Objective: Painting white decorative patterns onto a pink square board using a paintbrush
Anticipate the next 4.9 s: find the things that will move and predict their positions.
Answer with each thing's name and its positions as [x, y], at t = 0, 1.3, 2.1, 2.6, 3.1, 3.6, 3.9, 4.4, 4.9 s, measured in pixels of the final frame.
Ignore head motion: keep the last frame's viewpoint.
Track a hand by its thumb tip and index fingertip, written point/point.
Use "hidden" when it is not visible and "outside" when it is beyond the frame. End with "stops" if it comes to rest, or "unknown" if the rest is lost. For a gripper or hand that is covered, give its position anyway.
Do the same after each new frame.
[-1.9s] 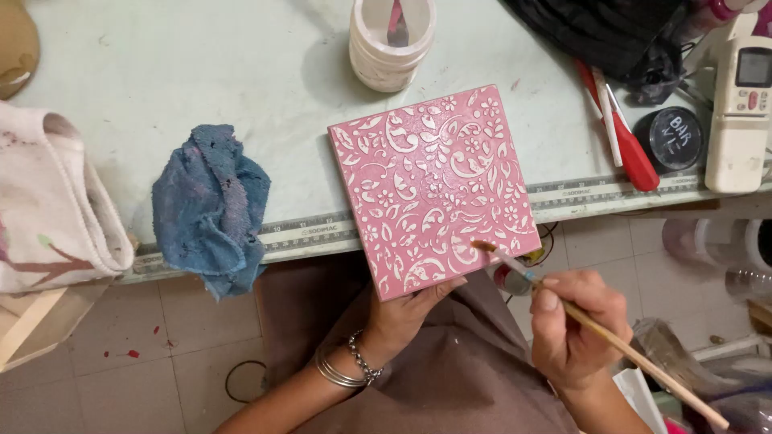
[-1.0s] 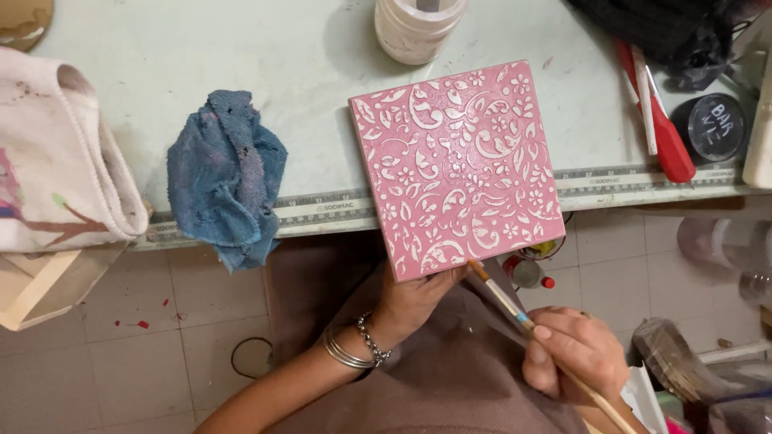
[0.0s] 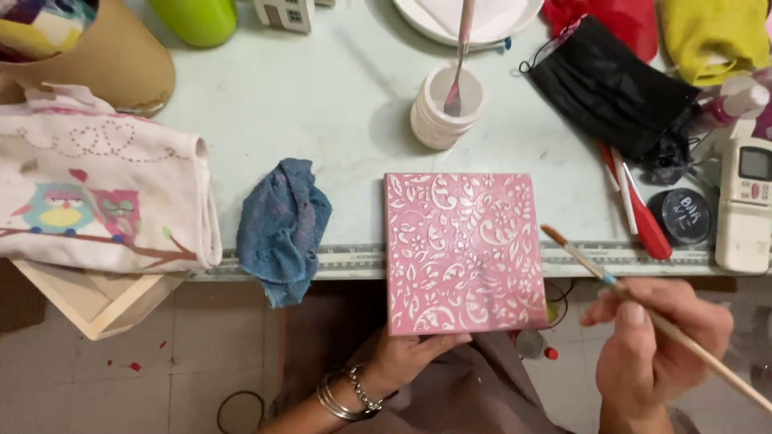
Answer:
pink square board with white pattern: [464, 252] [419, 243] [441, 265] stops
wooden paintbrush: [663, 325] outside [561, 4] [584, 96] [703, 335] [759, 347] [768, 359] [745, 351] [752, 330]
white plastic jar: [446, 107] [446, 107] [446, 107] [461, 94] [505, 155] [509, 183] [509, 184] stops
palette knife with pink handle: [463, 42] [463, 42] [517, 51] [518, 85] [583, 225] [596, 249] [609, 249] [615, 239] [613, 244]
left hand: [461, 342]/[453, 324] [391, 314]/[391, 287] [482, 175]/[433, 14] [466, 135]/[444, 22] [516, 185]/[553, 98] [514, 214]/[563, 132] [516, 215]/[565, 134] [505, 216]/[562, 137] [513, 220]/[568, 141]
right hand: [634, 300]/[640, 289] outside [535, 13]/[540, 26] [553, 81]/[558, 61] [660, 261]/[671, 239] [696, 285]/[679, 266] [705, 285]/[698, 264] [706, 276]/[705, 258] [702, 272]/[703, 263]

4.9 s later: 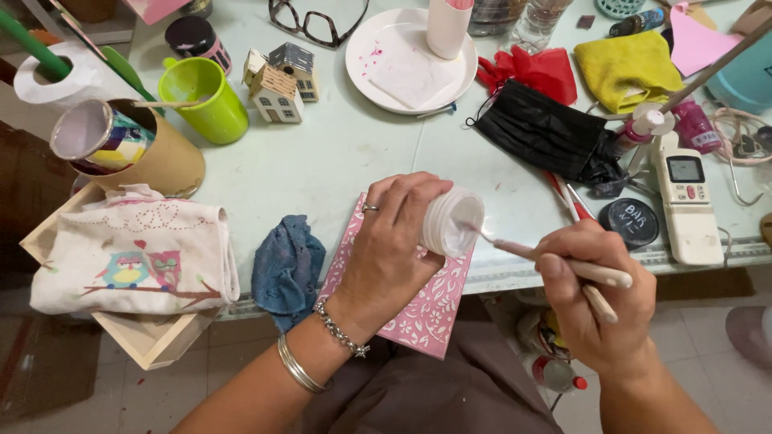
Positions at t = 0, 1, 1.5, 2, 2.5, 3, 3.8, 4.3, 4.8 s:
wooden paintbrush: [591, 295] [607, 296] [596, 284] [542, 121] [690, 218] [579, 212] [636, 244] [633, 290] [598, 307]
white plastic jar: [451, 222] [455, 225] [456, 227] [475, 230] [477, 216] [486, 217] [481, 206] [483, 157] [474, 163]
palette knife with pink handle: [540, 256] [551, 257] [553, 248] [516, 166] [515, 150] [530, 150] [516, 142] [495, 126] [479, 133]
left hand: [441, 244]/[448, 185] [442, 253]/[448, 190] [440, 256]/[448, 190] [481, 277]/[461, 199] [480, 250]/[465, 181] [485, 246]/[475, 183] [484, 248]/[465, 175] [481, 198]/[467, 139] [485, 181]/[450, 123]
right hand: [551, 259]/[555, 254] [562, 260]/[565, 251] [567, 252]/[564, 243] [512, 148]/[523, 147] [703, 216]/[646, 195] [547, 208]/[540, 212] [669, 239]/[633, 237] [652, 305]/[655, 297] [584, 302]/[586, 296]

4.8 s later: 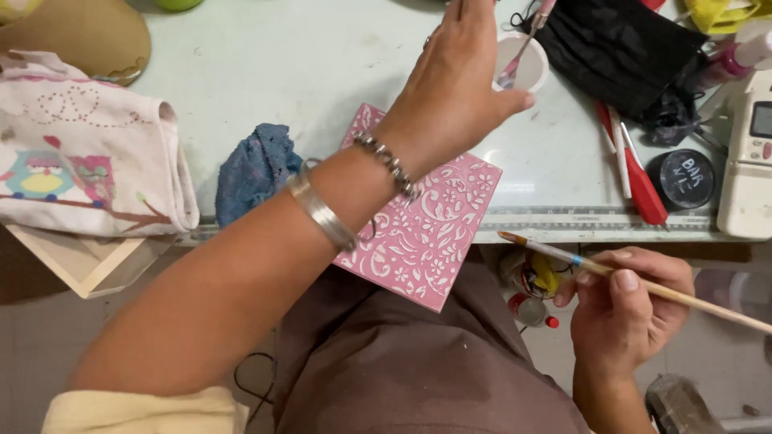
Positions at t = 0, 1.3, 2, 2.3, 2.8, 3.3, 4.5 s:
wooden paintbrush: [639, 282] [605, 317] [593, 274] [585, 273] [564, 276] [577, 252] [602, 253]
left hand: [530, 105]/[503, 7] [412, 318]/[413, 289] [407, 322]/[415, 314] [408, 326]/[415, 311] [407, 323]/[412, 302] [408, 324]/[412, 298] [409, 323]/[412, 308]
right hand: [623, 274]/[625, 266] [582, 309]/[591, 297] [572, 262]/[579, 256] [564, 261]/[567, 256] [538, 271]/[540, 266] [558, 244]/[558, 239] [579, 247]/[579, 245]

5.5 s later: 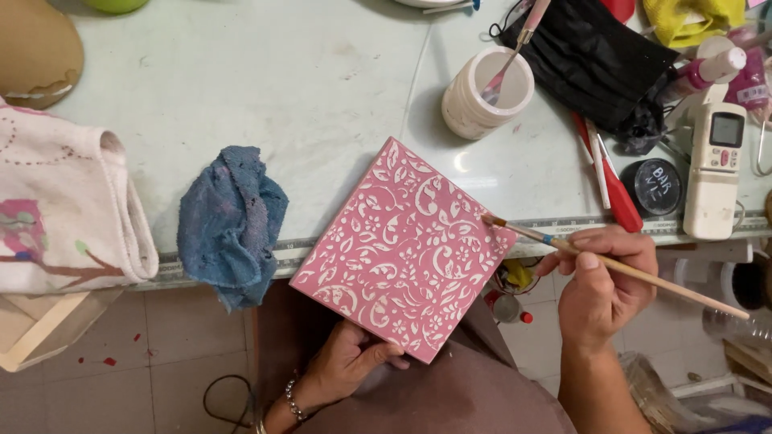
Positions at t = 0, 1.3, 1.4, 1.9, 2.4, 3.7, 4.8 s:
wooden paintbrush: [615, 266] [589, 246] [590, 248] [588, 241] [600, 233] [646, 270] [622, 274]
right hand: [590, 251]/[587, 251] [570, 237]/[562, 235] [572, 241]/[566, 240] [570, 233]/[562, 232] [557, 224]/[552, 225] [608, 250]/[605, 254] [587, 259]/[581, 260]

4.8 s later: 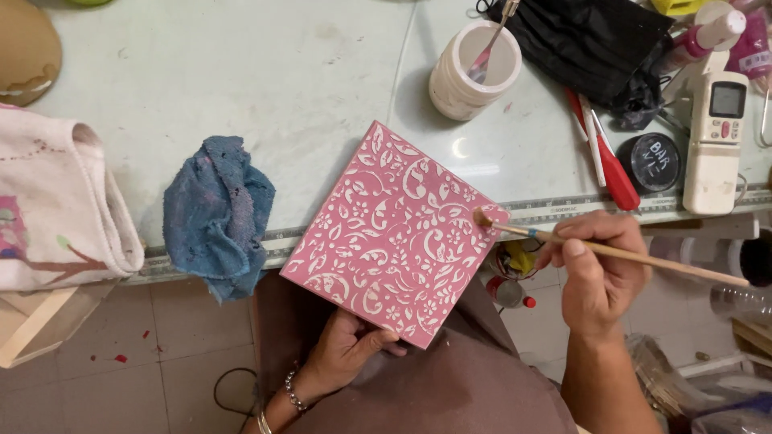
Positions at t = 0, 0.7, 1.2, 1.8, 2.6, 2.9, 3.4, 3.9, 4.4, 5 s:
wooden paintbrush: [612, 251] [606, 257] [596, 266] [602, 268] [586, 272] [591, 270] [586, 283] [584, 280] [565, 273] [552, 274]
right hand: [576, 238]/[571, 238] [570, 245]/[564, 243] [553, 255]/[551, 254] [563, 254]/[561, 251] [545, 265]/[543, 260] [550, 259]/[548, 257] [541, 274]/[538, 269] [544, 268]/[540, 268] [532, 263]/[534, 262] [521, 264]/[522, 260]

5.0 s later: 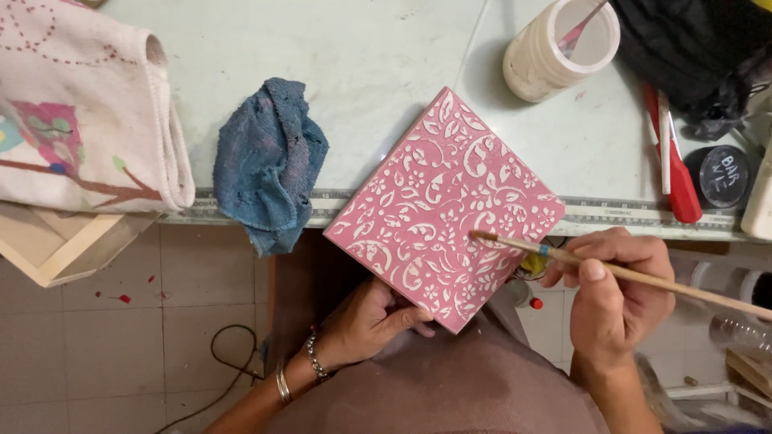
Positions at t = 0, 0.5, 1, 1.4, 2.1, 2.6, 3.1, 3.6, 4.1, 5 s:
wooden paintbrush: [625, 274] [620, 288] [611, 298] [597, 304] [589, 310] [588, 313] [583, 321] [578, 323] [579, 344] [584, 356]
right hand: [591, 259]/[590, 256] [576, 276]/[571, 270] [563, 286]/[560, 280] [550, 291]/[547, 284] [556, 298]/[550, 292] [557, 303]/[557, 294] [550, 315]/[546, 304] [536, 315]/[534, 306] [529, 330]/[525, 322] [527, 336]/[524, 328]

